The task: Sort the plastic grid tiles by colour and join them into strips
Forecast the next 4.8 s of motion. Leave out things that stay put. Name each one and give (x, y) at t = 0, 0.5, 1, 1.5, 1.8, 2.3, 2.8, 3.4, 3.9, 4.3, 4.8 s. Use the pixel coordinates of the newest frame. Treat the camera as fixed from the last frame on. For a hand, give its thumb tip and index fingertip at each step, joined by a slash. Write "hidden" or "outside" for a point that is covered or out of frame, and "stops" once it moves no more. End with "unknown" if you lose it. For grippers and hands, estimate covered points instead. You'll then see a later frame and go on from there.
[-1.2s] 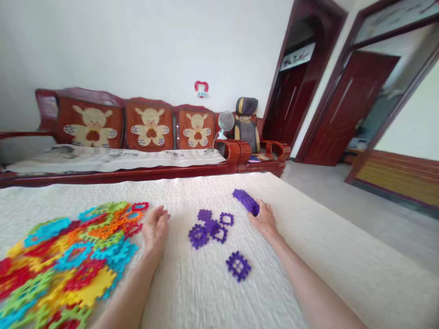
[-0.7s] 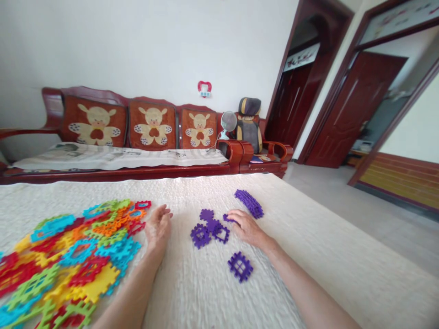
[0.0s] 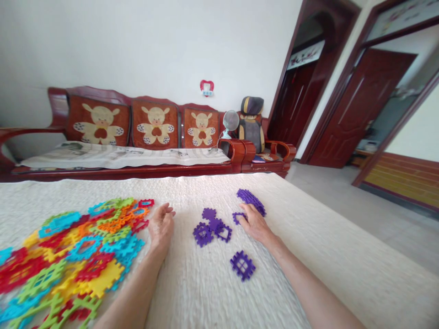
purple tile with open centre: (239, 218) (238, 217) (239, 217) (259, 203) (262, 209) (262, 211) (261, 211) (260, 211) hidden hidden hidden
purple tile with heart cutout: (224, 232) (224, 232) (224, 232) (224, 232) (224, 232) (224, 232) (224, 232) (224, 232) (224, 232) (226, 230) (237, 222)
right hand: (241, 216)/(239, 205) (235, 221)/(238, 211) (237, 221)/(239, 211) (255, 207)/(260, 192) (259, 212)/(263, 199) (259, 214)/(263, 201) (258, 215)/(262, 201) (257, 214)/(262, 202) (250, 212)/(250, 198) (229, 238)/(222, 227) (241, 218)/(231, 214)

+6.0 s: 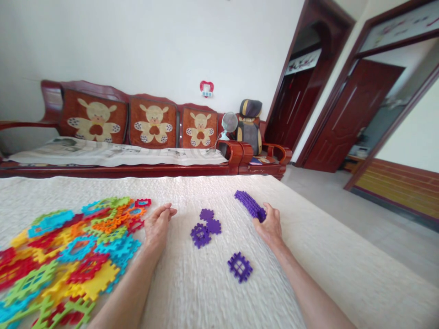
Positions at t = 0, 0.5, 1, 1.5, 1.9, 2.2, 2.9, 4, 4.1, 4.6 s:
solid purple tile: (213, 226) (213, 226) (213, 226) (214, 226) (231, 231) (229, 232) (267, 217) (266, 219) hidden hidden
left hand: (170, 209)/(171, 205) (171, 209)/(172, 205) (170, 209)/(171, 205) (170, 209)/(172, 205) (171, 211)/(173, 206) (181, 219)/(186, 215) (180, 239)/(186, 233) stops
right hand: (258, 218)/(265, 203) (257, 218)/(263, 204) (248, 216)/(249, 200) (221, 234)/(214, 219) (234, 236)/(233, 218) (227, 237)/(231, 221) (265, 220)/(271, 211) (261, 220)/(265, 208) (255, 224)/(252, 216) (242, 283)/(233, 255)

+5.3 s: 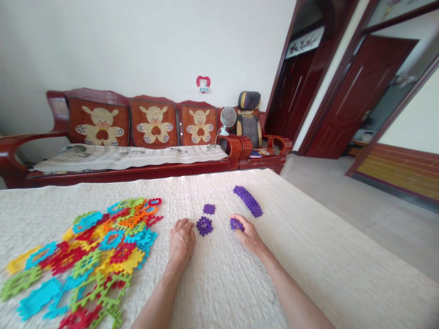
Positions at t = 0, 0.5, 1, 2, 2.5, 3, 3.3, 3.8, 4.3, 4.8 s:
purple four-pane window tile: (237, 224) (239, 225) (250, 211) (260, 213) hidden hidden hidden hidden hidden hidden
solid purple tile: (209, 208) (209, 208) (209, 208) (209, 208) (209, 208) (210, 208) (227, 221) (228, 221) (262, 213) (260, 214)
right hand: (238, 230)/(231, 218) (238, 229)/(236, 216) (249, 217)/(253, 204) (257, 214)/(260, 205) (250, 215)/(247, 205) (212, 213)/(208, 203) (234, 224)/(224, 212) (228, 225)/(229, 213) (259, 216)/(265, 205) (259, 217)/(262, 205)

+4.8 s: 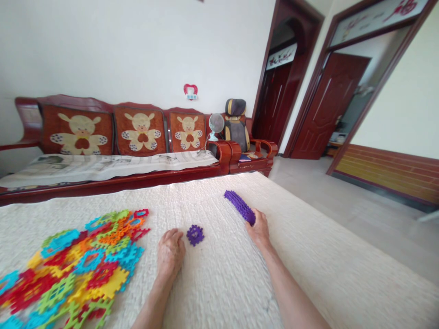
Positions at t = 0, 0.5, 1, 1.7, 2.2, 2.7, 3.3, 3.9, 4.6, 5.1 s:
purple patterned grid tile: (195, 235) (195, 235) (195, 233) (223, 231) (226, 231) (227, 232) (254, 218) (253, 220) (251, 220) hidden
right hand: (249, 221)/(251, 209) (247, 219)/(252, 207) (197, 239)/(197, 223) (228, 227)/(224, 219) (235, 234)/(221, 223) (228, 237)/(223, 219) (249, 220)/(257, 210) (250, 222)/(256, 212) (247, 220)/(252, 208) (219, 240)/(218, 225)

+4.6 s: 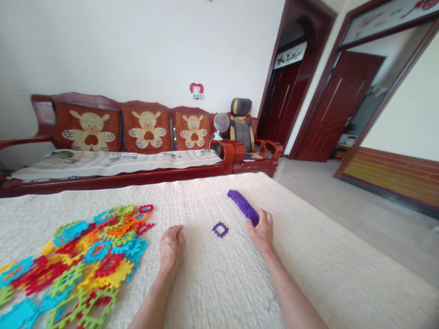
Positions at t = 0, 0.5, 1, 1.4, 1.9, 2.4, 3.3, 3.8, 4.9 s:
purple open frame tile: (220, 229) (220, 229) (222, 229) (234, 222) (227, 230) (228, 227) (261, 222) (259, 222) hidden
left hand: (178, 234)/(182, 227) (177, 234)/(183, 227) (177, 234)/(182, 227) (178, 233)/(183, 228) (177, 234)/(183, 227) (177, 234)/(182, 228) (178, 233)/(183, 227) (178, 234)/(183, 228) (41, 266)/(56, 252)
right hand: (250, 220)/(255, 208) (222, 238)/(221, 223) (229, 237)/(222, 220) (237, 229)/(230, 215) (234, 239)/(224, 221) (232, 225)/(227, 220) (258, 224)/(263, 210) (256, 224)/(259, 212) (222, 242)/(221, 236)

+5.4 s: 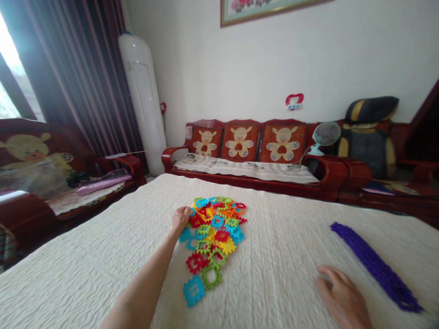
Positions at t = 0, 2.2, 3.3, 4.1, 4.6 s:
pile of multicoloured tiles: (213, 228) hidden (223, 238) (232, 229) (235, 225)
green open frame tile: (211, 276) (211, 276) (230, 290) (254, 268) (258, 264)
red tile with cutout: (197, 262) (197, 262) (215, 274) (217, 277) (217, 277)
right hand: (322, 277)/(318, 270) (324, 279)/(319, 271) (229, 305)/(228, 271) (270, 276)/(256, 267) (276, 248)/(272, 238)

